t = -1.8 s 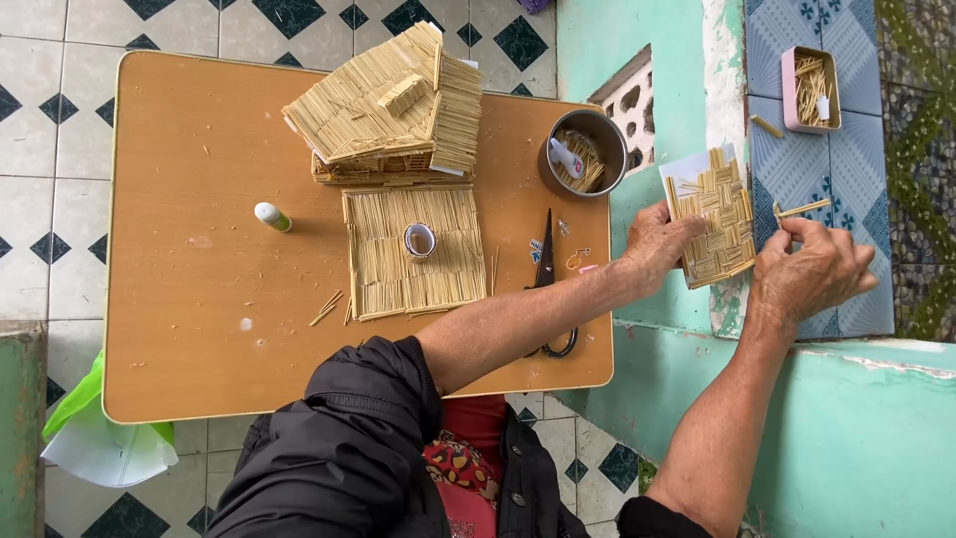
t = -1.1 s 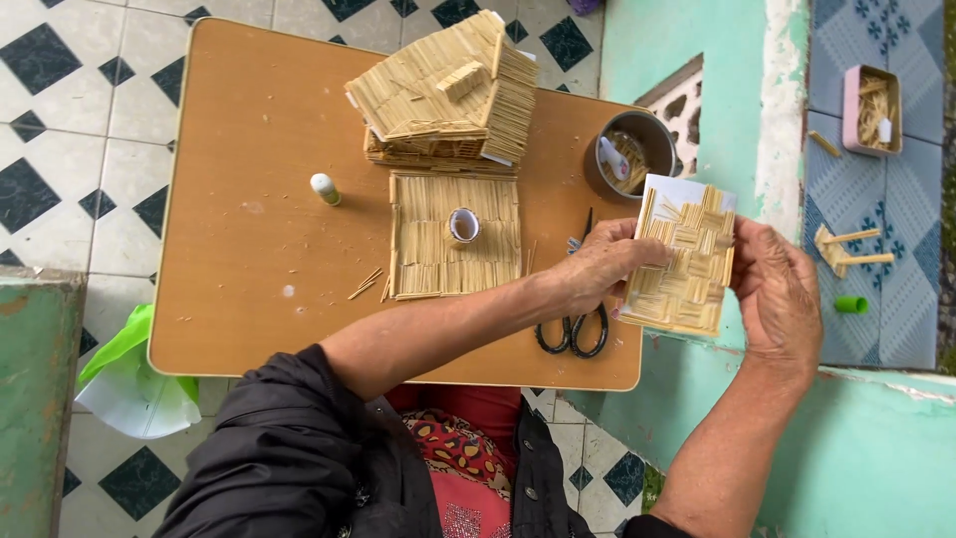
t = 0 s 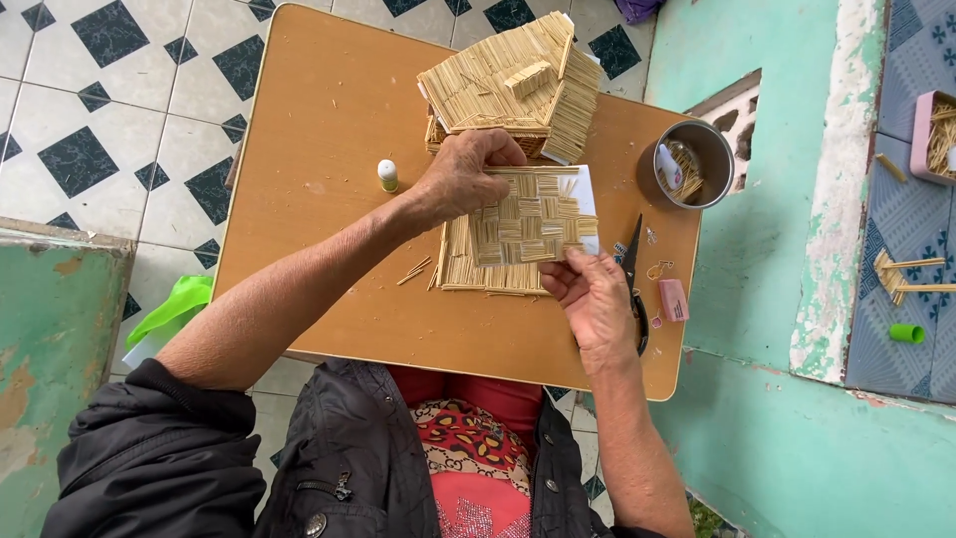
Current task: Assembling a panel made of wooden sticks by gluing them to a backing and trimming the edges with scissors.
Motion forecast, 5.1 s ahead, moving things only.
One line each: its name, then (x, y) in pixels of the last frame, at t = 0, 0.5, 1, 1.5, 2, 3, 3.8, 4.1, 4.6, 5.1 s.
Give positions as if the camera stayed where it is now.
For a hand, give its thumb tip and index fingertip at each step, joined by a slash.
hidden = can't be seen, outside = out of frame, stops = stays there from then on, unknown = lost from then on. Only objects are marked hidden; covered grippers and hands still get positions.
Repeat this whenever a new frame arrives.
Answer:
left hand: (495, 187)/(528, 164) (502, 177)/(528, 166) (505, 179)/(523, 171) (493, 177)/(506, 161) (486, 184)/(485, 153) (466, 210)/(456, 189) (486, 206)/(481, 209) stops
right hand: (569, 254)/(570, 247) (557, 254)/(560, 252) (554, 257)/(557, 256) (556, 257)/(556, 253) (557, 261)/(553, 254) (603, 250)/(601, 236) (581, 209)/(579, 204) (574, 210)/(573, 209) (566, 215)/(566, 214) (569, 218)/(569, 215)

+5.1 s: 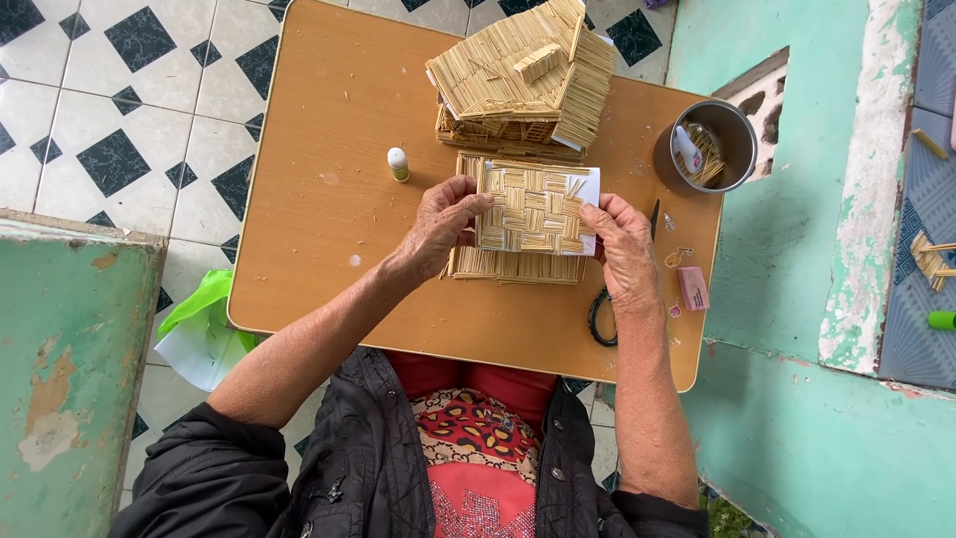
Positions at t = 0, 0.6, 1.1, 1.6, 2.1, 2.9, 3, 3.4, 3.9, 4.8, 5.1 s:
woven-pattern stick panel on white backing: (538, 209) (536, 207) (539, 207) (545, 208) (551, 212) (612, 229) (623, 234) (710, 246) (947, 224) outside outside
small stick piece with two legs: (932, 260) (932, 260) (932, 260) (932, 260) (932, 260) (932, 260) (932, 260) (932, 260) (942, 261) outside outside
left hand: (490, 194)/(485, 199) (495, 194)/(482, 198) (507, 198)/(496, 191) (517, 199)/(508, 184) (524, 196)/(512, 183) (559, 246)/(563, 211) (566, 256)/(569, 220) (656, 287)/(660, 243) (902, 228)/(893, 212) outside outside
right hand: (578, 202)/(578, 199) (571, 202)/(574, 194) (566, 204)/(576, 195) (573, 202)/(584, 197) (588, 209)/(586, 182) (678, 279)/(668, 220) (657, 273)/(684, 241) (735, 277)/(755, 252) outside outside outside

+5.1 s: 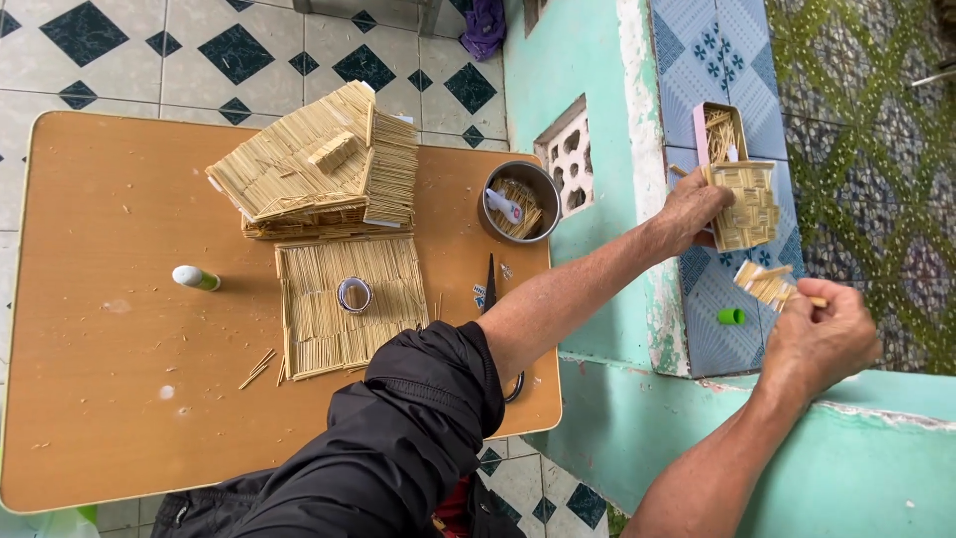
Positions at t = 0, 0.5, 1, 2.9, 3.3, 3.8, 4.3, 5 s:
woven-pattern stick panel on white backing: (742, 205) (728, 238) (714, 232) (692, 244) stops
small stick piece with two legs: (769, 285) (774, 242) (740, 245) (707, 254) stops
left hand: (727, 202)/(732, 178) (744, 226)/(691, 214) (720, 239)/(707, 243) (358, 334)/(318, 263) (368, 323)/(336, 252) (359, 325)/(333, 264) (367, 316)/(342, 260) (367, 316)/(349, 273)
right hand: (807, 309)/(805, 285) (801, 272)/(804, 246) (760, 254)/(766, 239) unknown

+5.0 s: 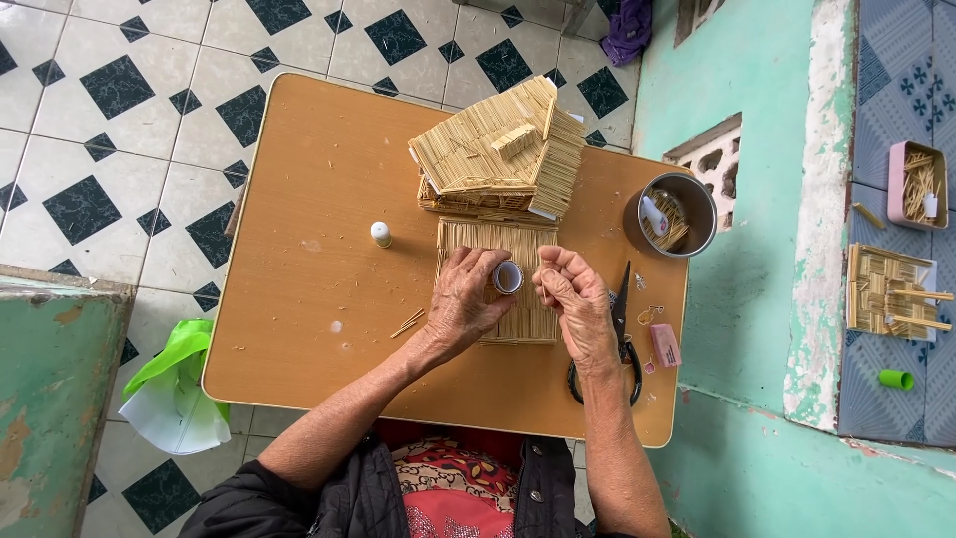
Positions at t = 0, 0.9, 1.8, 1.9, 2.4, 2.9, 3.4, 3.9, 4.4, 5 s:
stick-covered paper cylinder: (506, 278) (465, 281) (509, 288) (508, 288) (508, 289) (507, 291) (496, 281) (505, 295) (520, 303) (524, 285)
single thin wooden stick: (568, 311) (568, 311) (568, 311) (568, 311) (576, 314) (589, 296) (544, 303) hidden hidden hidden
left hand: (512, 300)/(508, 256) (482, 303)/(469, 259) (515, 311)/(513, 268) (514, 311)/(512, 269) (514, 311)/(513, 270) (510, 316)/(509, 269) (508, 288)/(494, 255) (511, 291)/(503, 283) (495, 296)/(504, 280) (495, 280)/(511, 273)
right hand: (544, 269)/(544, 251) (589, 281)/(595, 267) (585, 301)/(595, 282) (572, 311)/(586, 289) (582, 301)/(590, 290) (582, 289)/(581, 283) (550, 298)/(546, 285) (519, 306)/(528, 283) (526, 294)/(528, 283) (529, 277)/(529, 267)

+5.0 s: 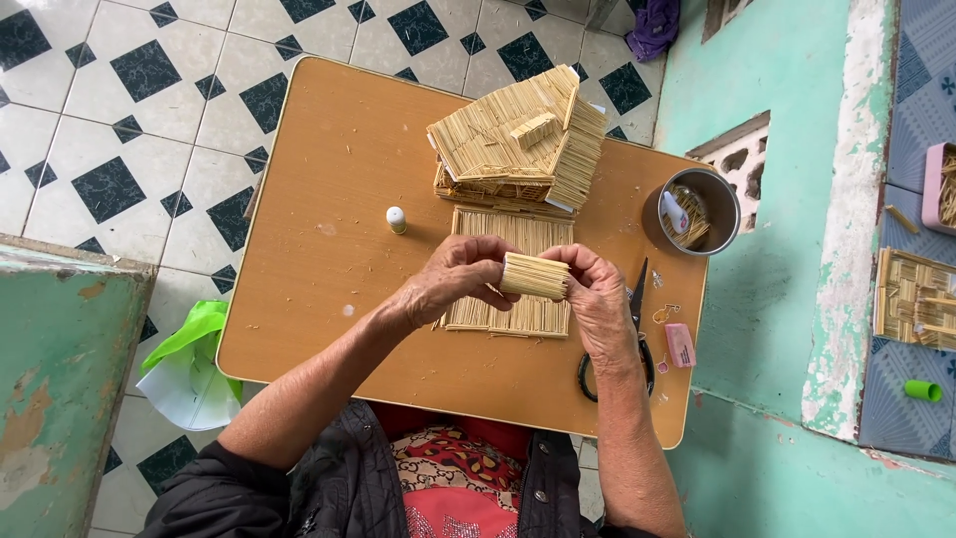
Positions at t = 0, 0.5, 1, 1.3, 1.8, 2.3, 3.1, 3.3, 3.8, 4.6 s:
stick-covered paper cylinder: (535, 276) (517, 268) (529, 274) (526, 277) (528, 280) (532, 284) (519, 288) (525, 286) (534, 275) (548, 262)
left hand: (506, 270)/(523, 264) (509, 267)/(520, 272) (526, 273)/(529, 287) (525, 276)/(532, 285) (523, 281)/(537, 287) (522, 288)/(544, 297) (508, 299)/(507, 294) (515, 295)/(513, 291) (524, 286)/(516, 280) (535, 277)/(529, 265)
right hand: (541, 269)/(542, 260) (562, 269)/(565, 247) (545, 284)/(551, 275) (544, 284)/(549, 276) (534, 291)/(543, 275) (536, 291)/(543, 288) (522, 298)/(524, 297) (522, 297)/(528, 288) (530, 280)/(544, 256) (537, 263)/(548, 245)

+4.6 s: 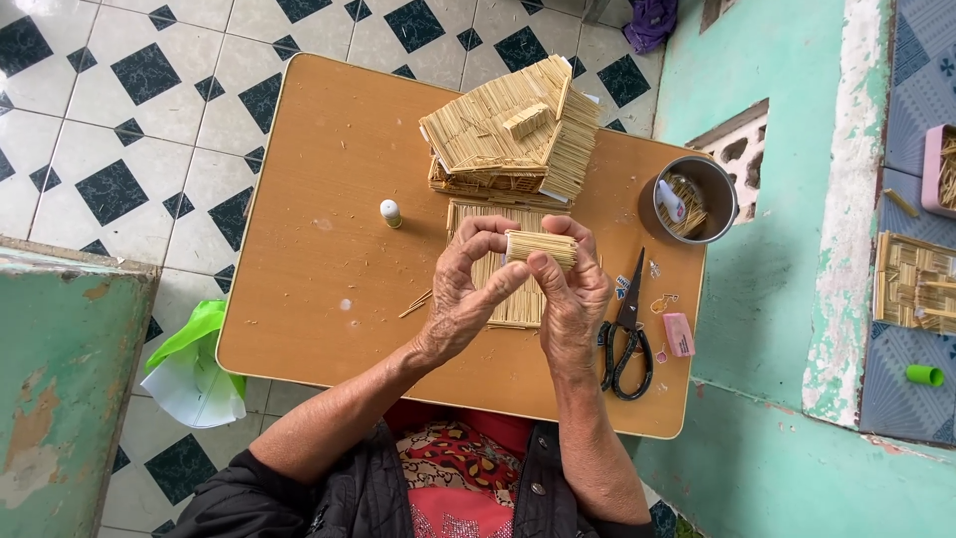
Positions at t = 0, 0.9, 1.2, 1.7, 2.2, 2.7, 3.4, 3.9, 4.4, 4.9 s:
stick-covered paper cylinder: (541, 250) (535, 265) (531, 266) (535, 271) (526, 275) (516, 283) (504, 284) (504, 282) (506, 287) (506, 291)
left hand: (527, 264)/(522, 253) (516, 271)/(515, 268) (511, 271)/(512, 271) (513, 279)/(514, 278) (493, 266)/(503, 274) (477, 248)/(490, 237) (488, 259)/(504, 262) (491, 272)/(501, 262) (499, 267)/(506, 261) (503, 300)/(505, 271)
right hand: (530, 250)/(541, 233) (517, 273)/(531, 256) (516, 277)/(531, 256) (525, 281)/(541, 255) (510, 291)/(529, 269) (498, 303)/(521, 280) (501, 307)/(517, 290) (506, 292)/(514, 291) (507, 298)/(510, 294) (511, 299)/(516, 298)

